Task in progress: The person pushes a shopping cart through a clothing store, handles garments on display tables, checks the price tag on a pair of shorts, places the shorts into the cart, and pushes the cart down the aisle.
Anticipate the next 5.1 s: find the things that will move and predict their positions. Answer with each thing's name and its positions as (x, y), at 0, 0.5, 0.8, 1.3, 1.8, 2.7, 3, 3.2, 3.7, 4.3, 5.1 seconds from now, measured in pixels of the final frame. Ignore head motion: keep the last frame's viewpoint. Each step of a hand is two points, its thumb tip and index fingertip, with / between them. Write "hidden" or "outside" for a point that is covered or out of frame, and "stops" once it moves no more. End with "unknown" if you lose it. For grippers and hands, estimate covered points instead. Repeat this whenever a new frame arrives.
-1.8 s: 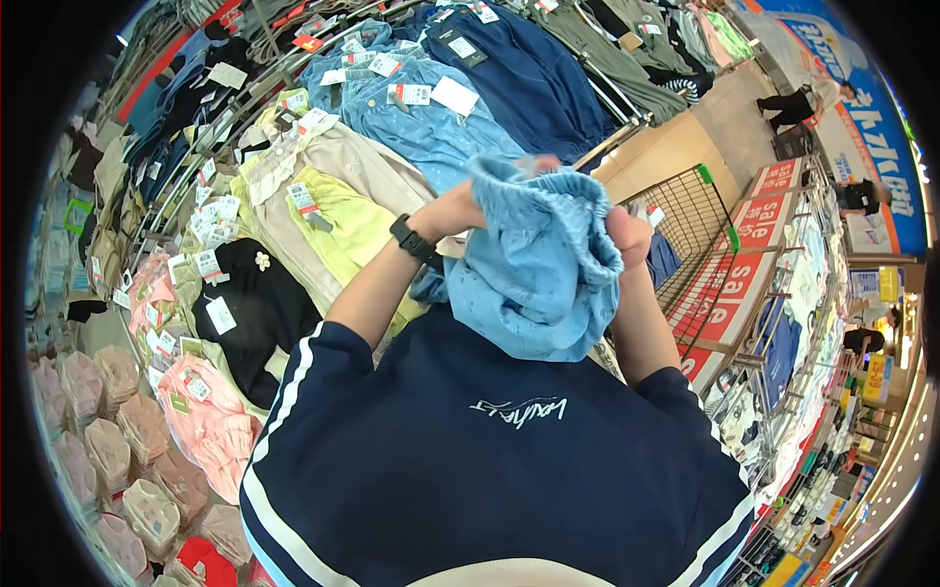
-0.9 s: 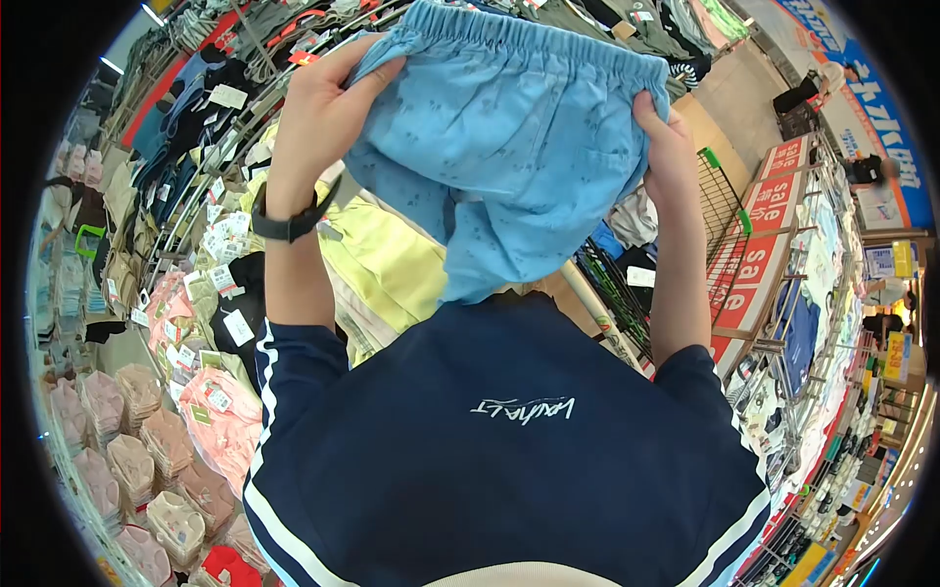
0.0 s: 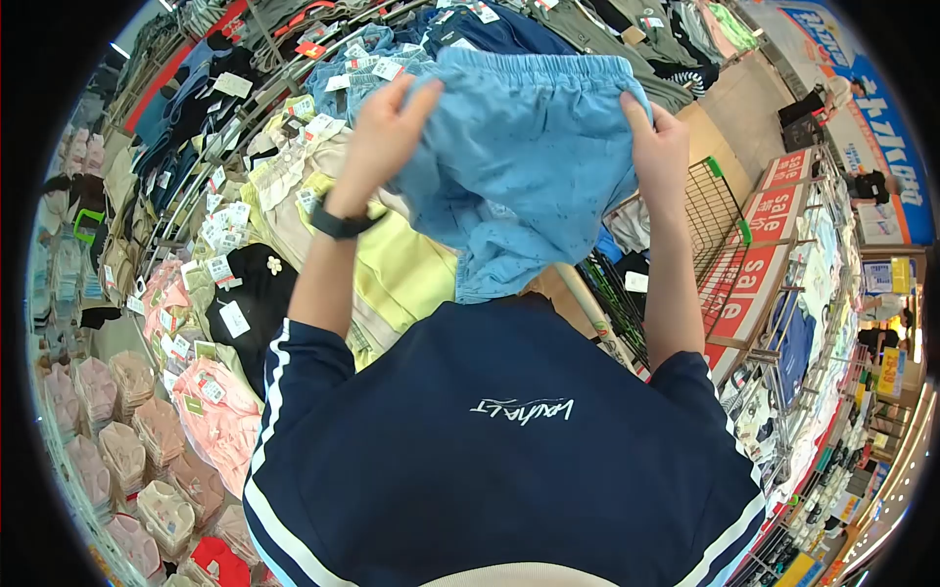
light blue patterned pants: (521, 158) (508, 179) (527, 173) (556, 138) (641, 163) (694, 197) (693, 205) (679, 211) (618, 216) (612, 243) (605, 252)
left hand: (442, 89)/(432, 106) (486, 146)/(482, 129) (497, 133)/(504, 109) (523, 155)/(498, 128) (575, 250)/(582, 234) (558, 285)/(577, 270) (569, 268)/(576, 256) (570, 263)/(578, 251) (488, 244)/(496, 243) (468, 216)/(487, 222) (465, 249)/(452, 237)
right hand: (621, 99)/(614, 105) (567, 185)/(573, 132) (551, 165)/(537, 136) (597, 107)/(587, 93) (707, 127)/(683, 101) (767, 160)/(752, 130) (768, 160)/(758, 139) (746, 155)/(741, 142) (734, 188)/(723, 182) (737, 248)/(724, 231) (720, 250)/(709, 237)

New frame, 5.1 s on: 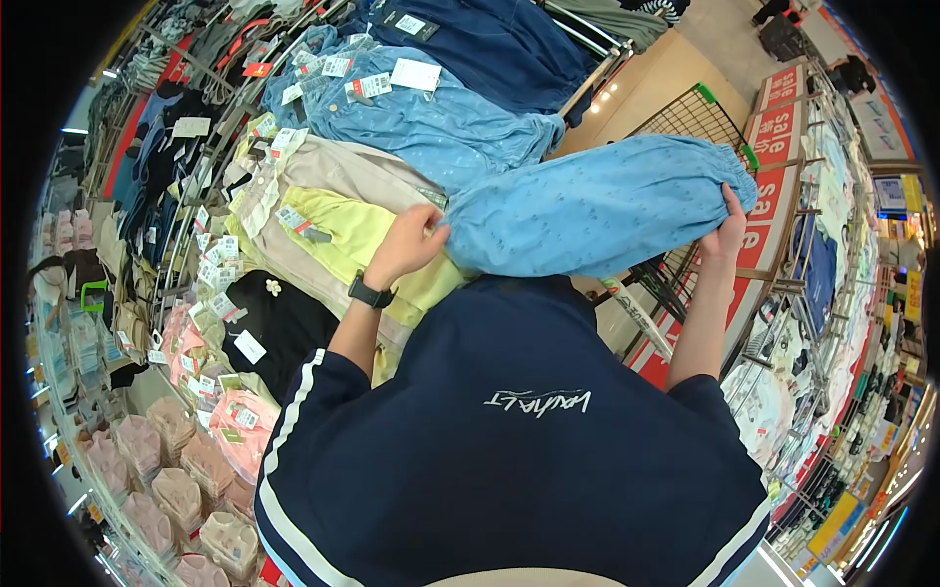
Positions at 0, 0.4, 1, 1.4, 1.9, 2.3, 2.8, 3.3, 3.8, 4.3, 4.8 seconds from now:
light blue patterned pants: (599, 205) (599, 205) (543, 204) (549, 219) (543, 237) (540, 193) (665, 191) (697, 206) (711, 170) (634, 172) (634, 172)
wire shopping cart with green trim: (668, 264) (668, 264) (668, 264) (668, 264) (668, 264) (668, 264) (668, 264) (668, 264) (668, 264) (707, 189) (775, 231)
left hand: (451, 231)/(436, 221) (476, 207)/(461, 208) (501, 184)/(530, 170) (509, 229)/(518, 188) (441, 219)/(502, 173) (434, 187)/(458, 151) (660, 259)/(683, 203) (693, 207)/(687, 201) (715, 167)/(702, 156) (633, 247)/(627, 244) (647, 253)/(629, 248)
right hand: (725, 184)/(712, 171) (721, 189)/(712, 175) (570, 255)/(559, 226) (513, 316)/(517, 250) (640, 215)/(570, 194) (620, 182)/(594, 175) (671, 209)/(654, 192) (703, 217)/(697, 209) (710, 186)/(709, 191) (627, 244)/(625, 244) (669, 289)/(667, 293)

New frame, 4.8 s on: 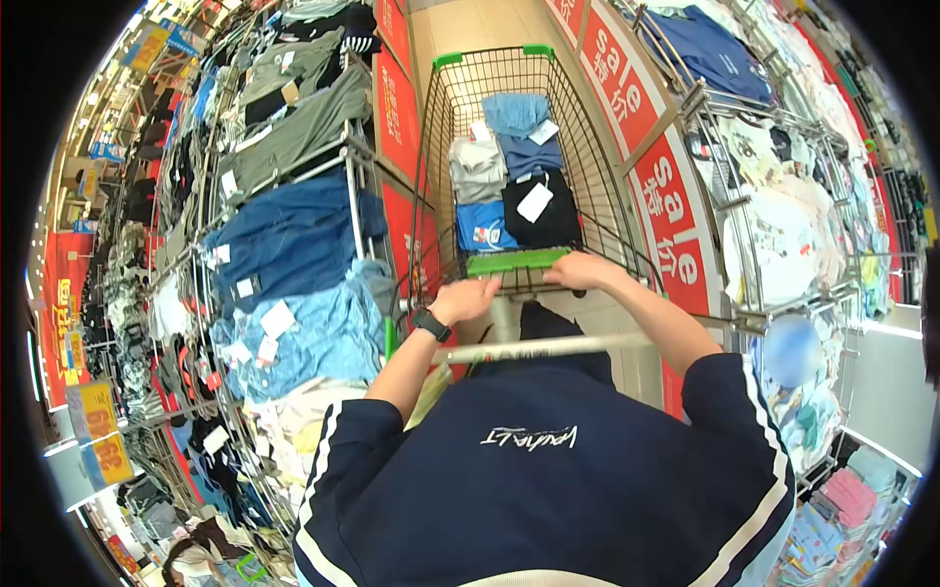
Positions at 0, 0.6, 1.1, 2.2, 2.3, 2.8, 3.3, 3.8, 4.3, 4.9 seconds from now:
wire shopping cart with green trim: (510, 188) (523, 314) (540, 453) (578, 569) (585, 573) outside outside outside outside outside
left hand: (497, 285)/(489, 289) (507, 372)/(496, 362) (512, 488)/(506, 483) (557, 575)/(549, 572) (561, 580)/(554, 576) outside outside outside outside outside
right hand: (549, 284)/(559, 280) (572, 366)/(581, 347) (575, 492)/(587, 464) (607, 570)/(614, 558) (609, 573)/(617, 563) outside/(626, 583) outside outside outside outside

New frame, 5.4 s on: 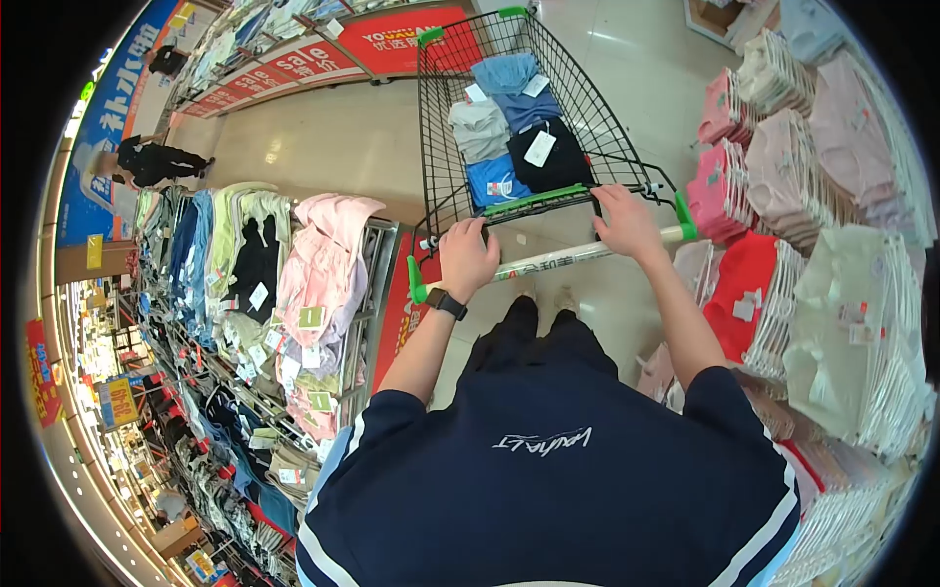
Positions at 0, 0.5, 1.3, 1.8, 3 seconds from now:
wire shopping cart with green trim: (514, 135) (514, 195) (503, 345) (480, 393) (476, 334)
left hand: (493, 237)/(483, 220) (487, 283)/(479, 263) (463, 397)/(459, 380) (452, 443)/(450, 436) (435, 405)/(434, 403)
right hand: (599, 219)/(598, 190) (596, 287)/(601, 259) (561, 418)/(571, 396) (550, 456)/(558, 438) (554, 458)/(558, 439)

